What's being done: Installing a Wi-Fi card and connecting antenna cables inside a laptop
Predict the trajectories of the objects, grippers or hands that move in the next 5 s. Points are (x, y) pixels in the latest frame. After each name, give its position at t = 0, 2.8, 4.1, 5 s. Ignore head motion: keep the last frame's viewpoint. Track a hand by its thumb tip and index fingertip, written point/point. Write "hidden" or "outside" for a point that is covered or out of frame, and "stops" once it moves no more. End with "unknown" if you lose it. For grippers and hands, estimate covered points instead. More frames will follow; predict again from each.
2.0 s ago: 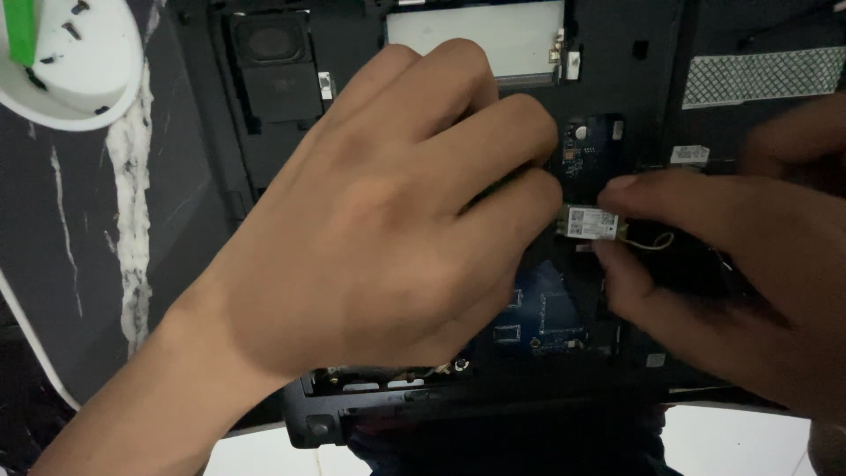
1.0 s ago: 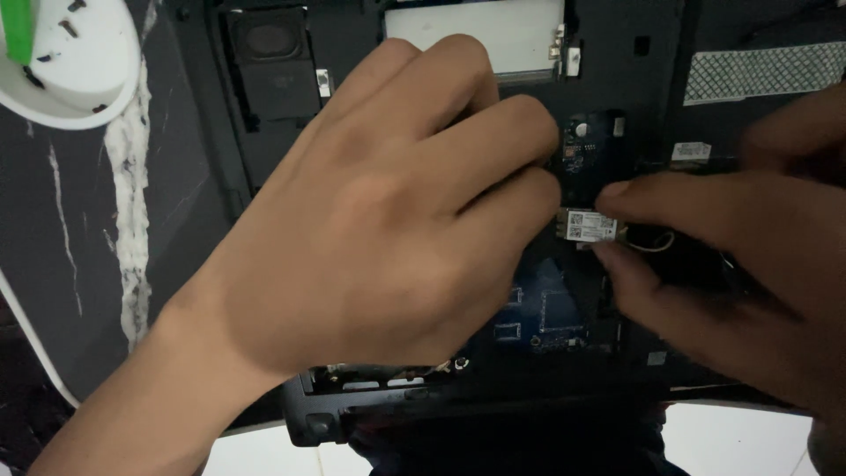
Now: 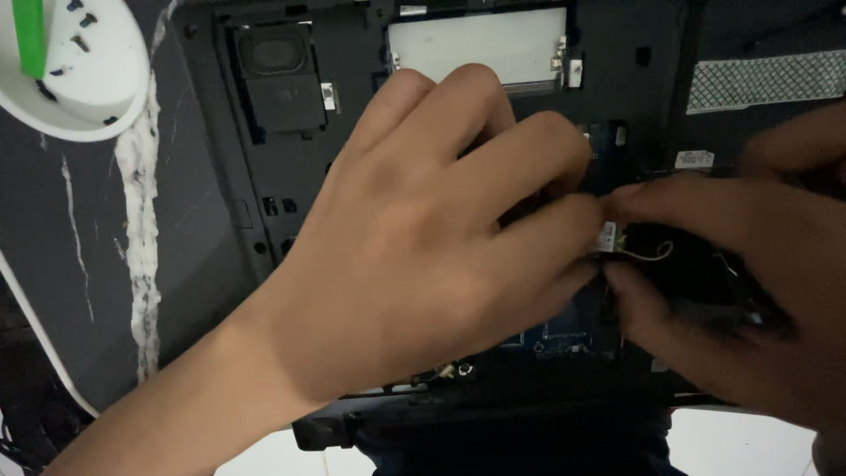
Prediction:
Wi-Fi card with white label: (604, 237) hidden hidden (581, 244)
thin silver metal pry tool: (743, 294) hidden (646, 321) (631, 330)
thin white antenna cable: (656, 253) (656, 253) (656, 253) (625, 254)
left hand: (579, 191)/(551, 227) (560, 199)/(616, 218) (587, 196)/(619, 203) (544, 218)/(601, 206)

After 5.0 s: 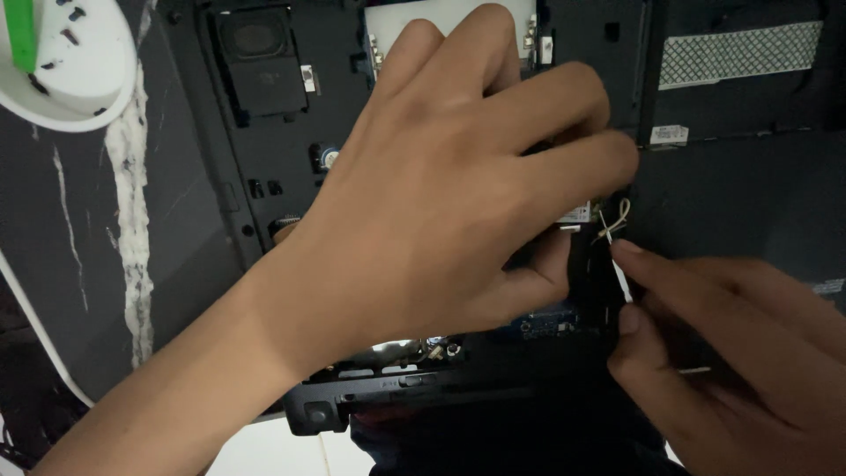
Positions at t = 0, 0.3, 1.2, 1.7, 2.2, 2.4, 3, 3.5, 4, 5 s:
thin silver metal pry tool: (625, 288) (624, 286) (627, 284) (629, 283) (629, 279) (617, 283) (633, 281) (632, 279) (629, 277) (641, 309)
thin white antenna cable: (619, 218) (616, 216) (631, 212) (632, 213) (638, 215) (616, 213) (639, 213) (633, 213) (638, 212) (640, 211)
left hand: (539, 191)/(594, 174) (530, 204)/(580, 171) (564, 217)/(542, 193) (566, 183)/(555, 197) (590, 171)/(539, 208) (579, 165)/(531, 213) (570, 162)/(535, 221) (560, 171)/(528, 224) (564, 179)/(527, 228) (566, 177)/(582, 198)
right hand: (627, 300)/(618, 250) (625, 298)/(616, 247) (611, 307)/(615, 233) (612, 304)/(612, 235) (616, 303)/(609, 235) (614, 301)/(603, 237) (623, 309)/(626, 244) (618, 301)/(614, 244) (617, 298)/(611, 241) (638, 326)/(623, 273)

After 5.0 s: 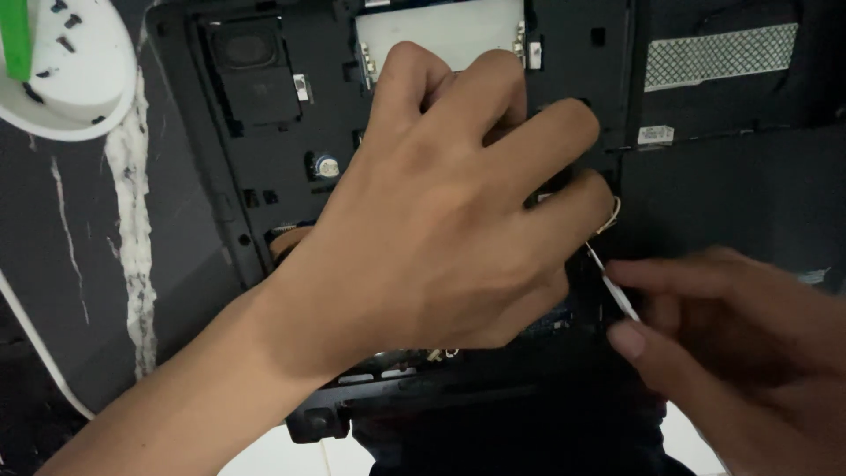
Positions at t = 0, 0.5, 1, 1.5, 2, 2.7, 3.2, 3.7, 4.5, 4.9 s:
thin silver metal pry tool: (628, 308) (782, 238) (697, 238) (707, 254) (698, 224) (688, 190) (672, 188) (667, 183) (800, 97) (750, 143)
thin white antenna cable: (613, 213) (605, 227) (585, 207) (596, 213) stops
left hand: (546, 182)/(562, 201) (550, 162)/(570, 195) (584, 221)/(531, 210) (579, 196)/(548, 200) (537, 166)/(548, 201) (519, 186)/(516, 218) (526, 168)/(521, 218) (559, 156)/(541, 199) (591, 224)/(615, 174) (591, 236)/(602, 184)
right hand: (626, 325)/(610, 274) (779, 276)/(777, 190) (618, 239)/(621, 204) (632, 248)/(626, 215) unknown

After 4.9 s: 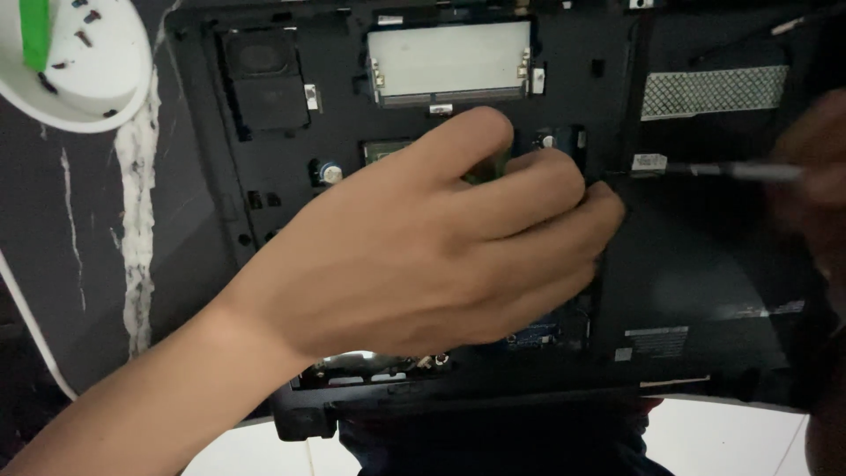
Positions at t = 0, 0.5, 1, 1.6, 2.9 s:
thin silver metal pry tool: (747, 171) (720, 191) (737, 187) (747, 195) (753, 191)
left hand: (589, 259)/(602, 209) (587, 255)/(594, 209) (590, 250)/(603, 209) (587, 252)/(578, 228) (538, 181)/(533, 241)
right hand: (770, 161)/(753, 171) (781, 179)/(699, 186) (782, 174)/(703, 177) (780, 173)/(698, 182) (756, 185)/(689, 195)

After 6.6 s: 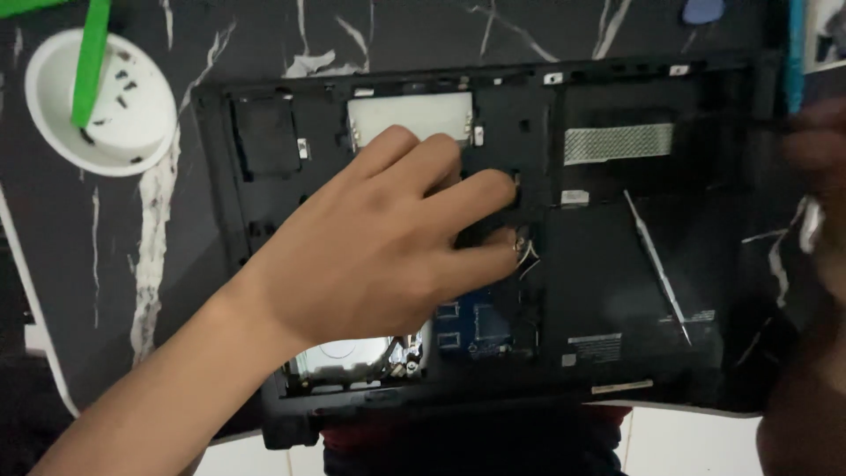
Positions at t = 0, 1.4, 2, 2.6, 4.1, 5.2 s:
dark precision screwdriver: (767, 126) (763, 72) (759, 34) (721, 39) (616, 145) (599, 155)
right hand: (805, 157)/(773, 146) (689, 107)/outside (673, 69)/(717, 66) (637, 82)/(666, 77) (561, 207)/(667, 71) (550, 215)/(649, 81)

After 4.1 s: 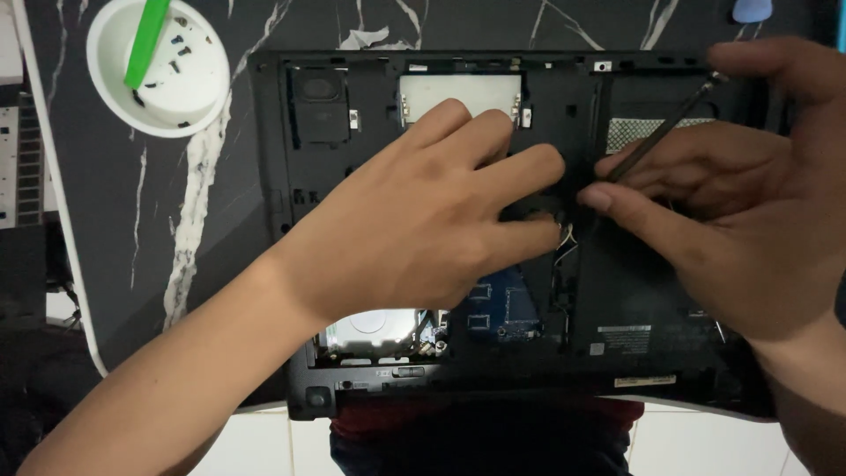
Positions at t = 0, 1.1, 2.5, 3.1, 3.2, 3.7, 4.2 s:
dark precision screwdriver: (654, 136) (637, 145) (646, 144) (654, 177) (654, 182) (647, 227) (649, 229)
right hand: (592, 197)/(714, 62) (581, 205)/(694, 72) (584, 196)/(705, 71) (589, 201)/(606, 206) (593, 203)/(603, 204) (598, 237)/(608, 212) (600, 243)/(620, 212)

